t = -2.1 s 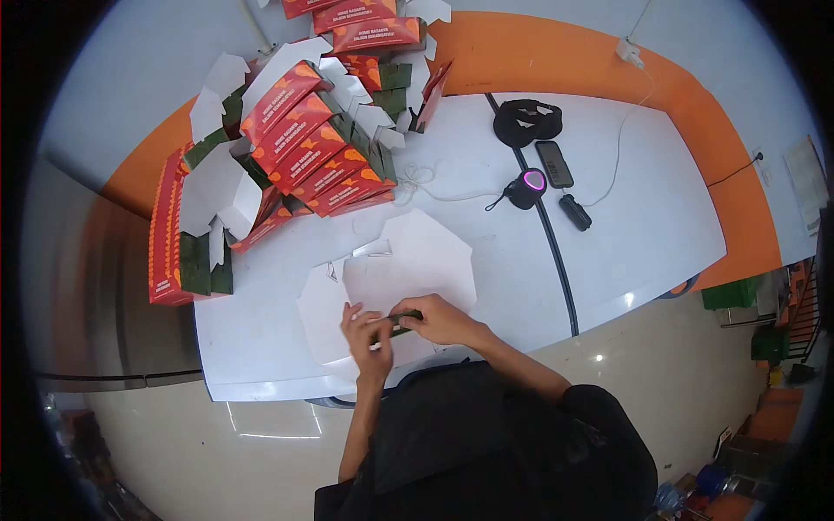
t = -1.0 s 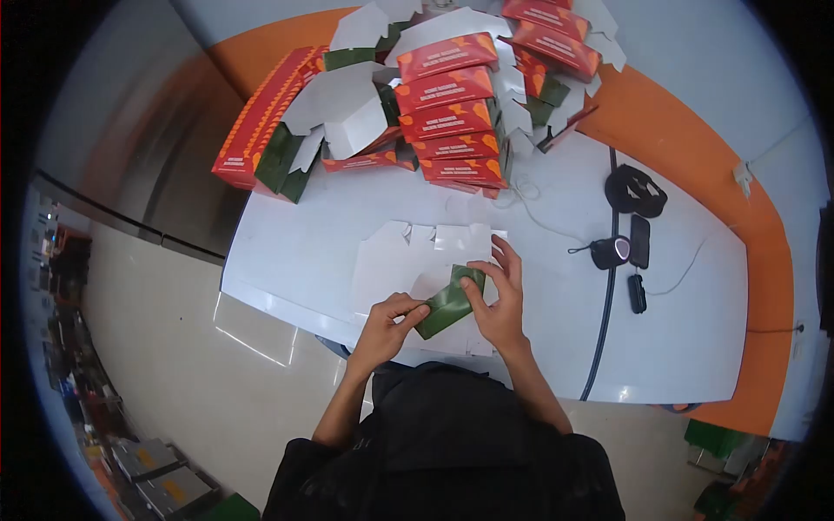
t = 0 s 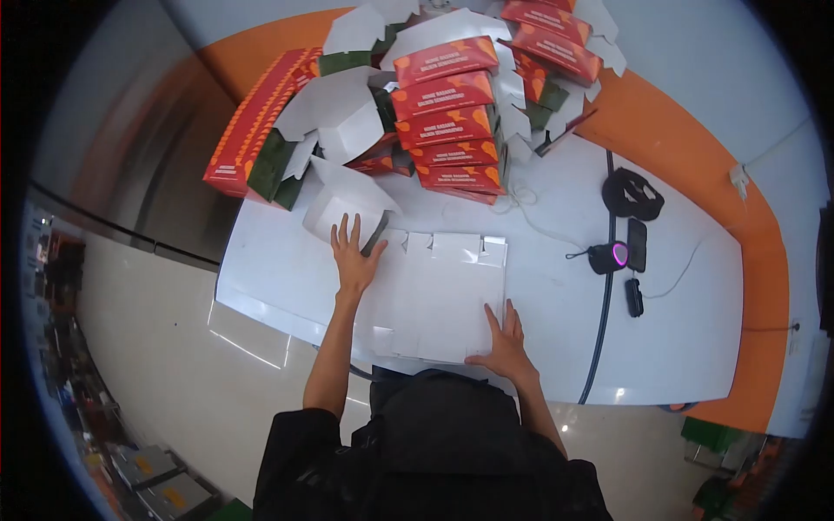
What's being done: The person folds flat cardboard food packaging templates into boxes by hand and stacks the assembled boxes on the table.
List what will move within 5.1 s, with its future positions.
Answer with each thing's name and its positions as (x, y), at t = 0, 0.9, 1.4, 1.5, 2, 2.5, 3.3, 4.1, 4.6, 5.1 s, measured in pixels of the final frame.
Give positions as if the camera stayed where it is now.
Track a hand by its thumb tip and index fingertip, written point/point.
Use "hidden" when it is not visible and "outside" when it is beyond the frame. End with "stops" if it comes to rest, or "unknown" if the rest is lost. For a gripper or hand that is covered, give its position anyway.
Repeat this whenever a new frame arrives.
red and green cardboard food box: (347, 208) (370, 210) stops
red and green cardboard food box: (437, 296) (444, 300) (475, 320) (482, 321) (473, 317) (486, 304) (454, 313) (493, 291) (509, 292) (568, 323)
left hand: (384, 245)/(360, 216) (387, 268)/(365, 245) (431, 291)/(418, 251) (444, 324)/(452, 277) (457, 375)/(482, 352) (475, 359)/(484, 346) (474, 340)/(481, 336) (489, 327)/(493, 310) (513, 346)/(516, 331) (525, 354)/(520, 306)
right hand: (471, 354)/(487, 307) (488, 357)/(497, 332) (526, 382)/(526, 366) (536, 375)/(534, 367) (516, 390)/(509, 372) (521, 361)/(533, 351) (492, 348)/(495, 332) (522, 340)/(519, 330) (526, 338)/(523, 326) (596, 334)/(593, 307)

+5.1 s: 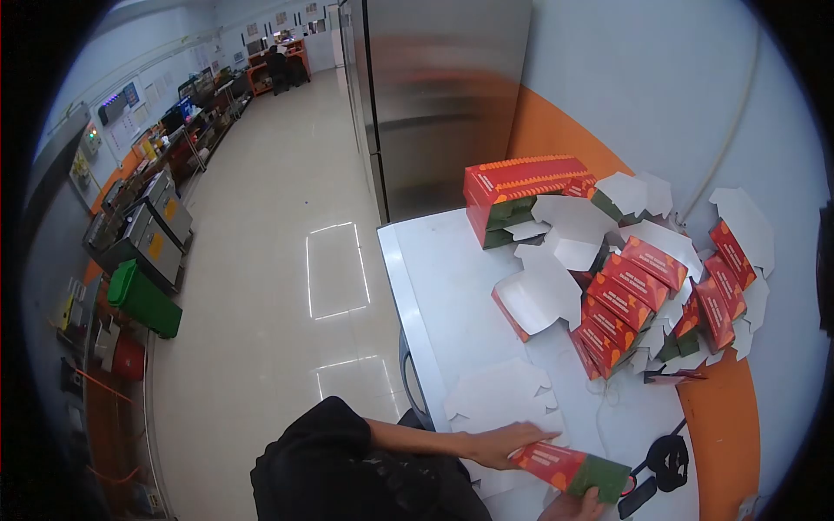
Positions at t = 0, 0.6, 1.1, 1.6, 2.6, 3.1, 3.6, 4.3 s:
red and green cardboard food box: (573, 472) (562, 449) (550, 461) (546, 456) (529, 439) (534, 287) stops
red and green cardboard food box: (502, 410) (502, 410) (502, 410) (502, 410) (502, 410) (502, 410) (506, 427) (523, 427)
left hand: (525, 469)/(559, 436) (511, 453)/(530, 424) (534, 460)/(540, 454) (523, 448)/(524, 444) (523, 459)/(525, 455) (550, 360)/(558, 328) (467, 461)/(498, 463) (513, 454)/(513, 454)
right hand: (586, 487)/(598, 474) (527, 482)/(530, 469) (530, 475)/(531, 470) (561, 491)/(578, 481) (530, 468)/(537, 453) (506, 483)/(550, 469) (474, 501)/(504, 478) (519, 499)/(539, 491)

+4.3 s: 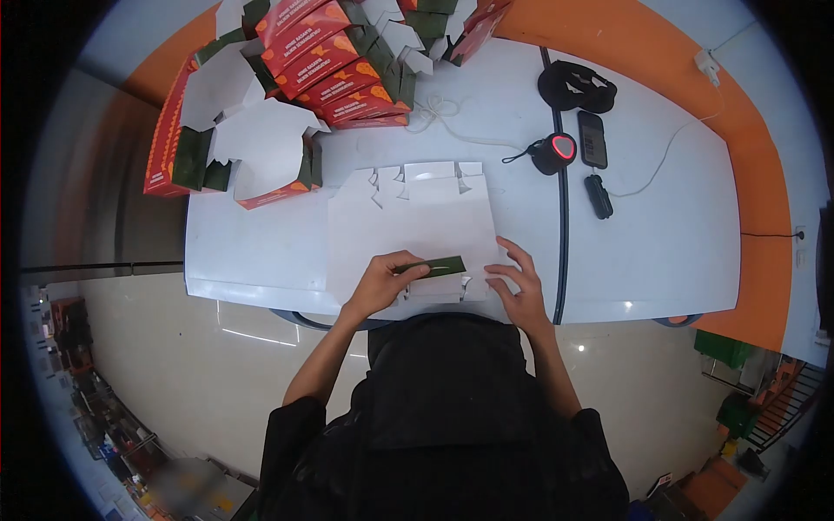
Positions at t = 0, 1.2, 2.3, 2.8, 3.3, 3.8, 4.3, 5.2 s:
red and green cardboard food box: (410, 231) (406, 228) (489, 250) (481, 222) (471, 217) (474, 206) (429, 216) (459, 236)
left hand: (423, 270)/(425, 268) (383, 246)/(375, 224) (452, 332)/(424, 293) (436, 272)/(441, 263) (418, 270)/(417, 229) (446, 249)/(444, 244) (418, 253)/(416, 247) (443, 283)/(442, 279)
right hand: (487, 285)/(488, 261) (449, 268)/(446, 260) (473, 282)/(470, 253) (445, 303)/(426, 254) (469, 269)/(462, 262) (463, 248)/(462, 240) (496, 291)/(488, 273) (452, 282)/(446, 263)

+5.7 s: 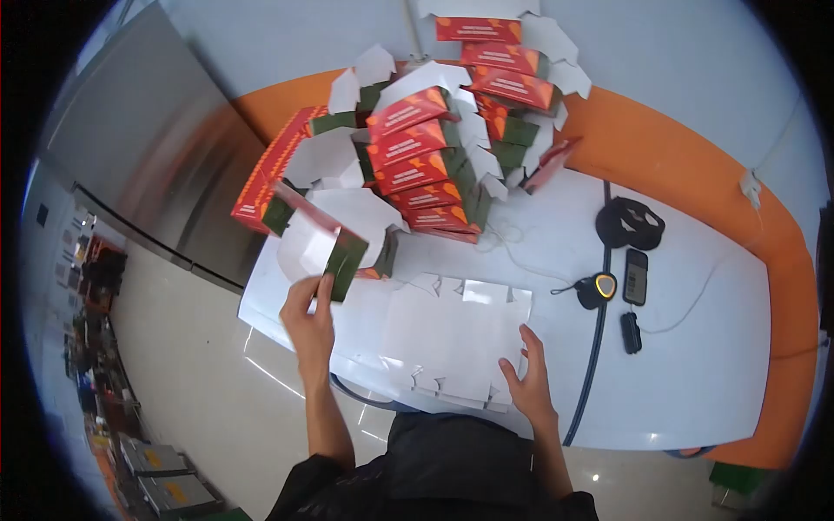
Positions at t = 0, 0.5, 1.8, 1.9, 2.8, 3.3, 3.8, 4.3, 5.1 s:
red and green cardboard food box: (321, 247) (341, 227) (350, 231) stops
left hand: (326, 280)/(325, 280) (409, 336)/(386, 303) (347, 266)/(352, 262) (348, 265)/(352, 258) (455, 375)/(457, 371) (466, 389)/(470, 379) (445, 377)/(446, 375) (460, 352)/(461, 353) (451, 403)/(452, 401)
right hand: (503, 362)/(521, 328) (497, 408)/(518, 364) (498, 405)/(501, 383) (501, 403)/(501, 386) (503, 381)/(512, 366) (503, 385)/(505, 381) (497, 385)/(495, 378) (509, 371)/(509, 363) (501, 367)/(501, 358)

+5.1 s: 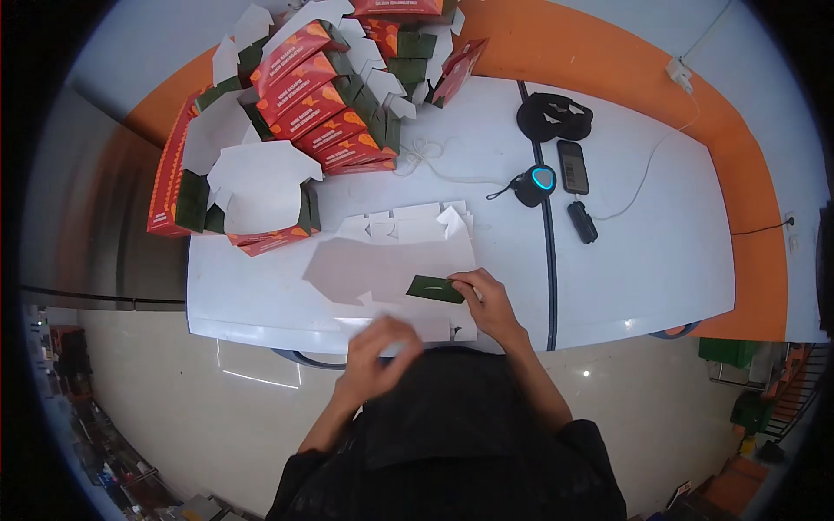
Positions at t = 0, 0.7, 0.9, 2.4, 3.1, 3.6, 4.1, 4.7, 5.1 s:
red and green cardboard food box: (395, 270) (422, 252) (420, 253) (479, 255) (430, 249) (433, 253) (415, 259) (386, 269) (385, 252)
left hand: (415, 340)/(416, 338) (410, 266)/(409, 248) (412, 271)/(416, 264) (431, 287)/(412, 254) (370, 292)/(372, 259) (384, 284)/(380, 266) (378, 299)/(382, 287) (361, 311)/(359, 309) (366, 309)/(370, 305)
right hand: (457, 286)/(454, 277) (439, 291)/(435, 280) (436, 288)/(433, 278) (461, 269)/(460, 240) (415, 296)/(410, 288) (415, 289)/(411, 283) (395, 297)/(388, 275) (384, 299)/(378, 282) (386, 300)/(384, 287)

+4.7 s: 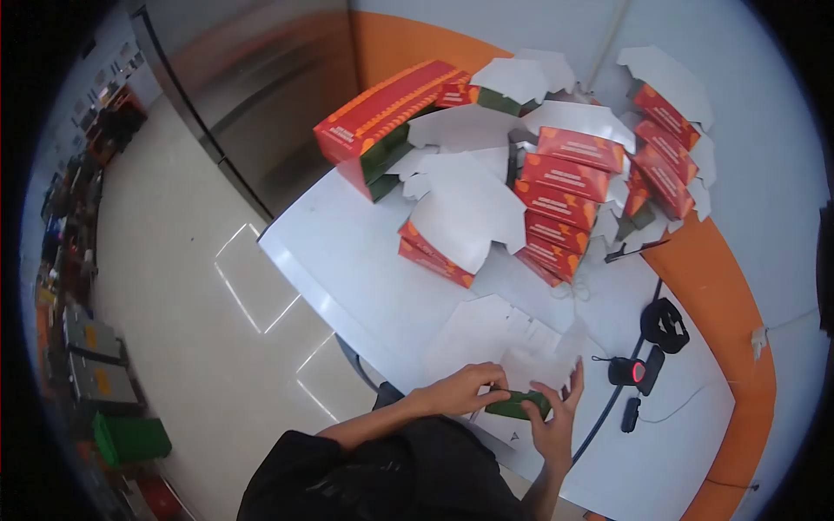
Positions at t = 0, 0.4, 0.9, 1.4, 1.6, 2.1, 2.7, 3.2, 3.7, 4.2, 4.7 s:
red and green cardboard food box: (536, 376) (539, 362) (560, 286) (464, 209) stops
red and green cardboard food box: (472, 349) (472, 349) (472, 349) (472, 349) (472, 349) (505, 368) (513, 366) (494, 358) (521, 370) (523, 366) (519, 359)
left hand: (506, 398)/(502, 394) (515, 401)/(515, 398) (501, 385)/(506, 345) (441, 407)/(462, 366) (442, 411)/(472, 389) (461, 420)/(484, 405) (481, 401)/(484, 398) (471, 389)/(474, 377) (502, 405)/(524, 399) (522, 402)/(539, 387) (506, 390)/(511, 383)
right hand: (529, 401)/(535, 387) (520, 399)/(527, 389) (515, 360)/(578, 327) (515, 309)/(558, 271) (518, 392)/(554, 360) (488, 447)/(505, 417) (516, 421)/(517, 419) (518, 416)/(510, 413) (520, 418)/(512, 414) (520, 412)/(521, 409) (511, 413)/(522, 401)

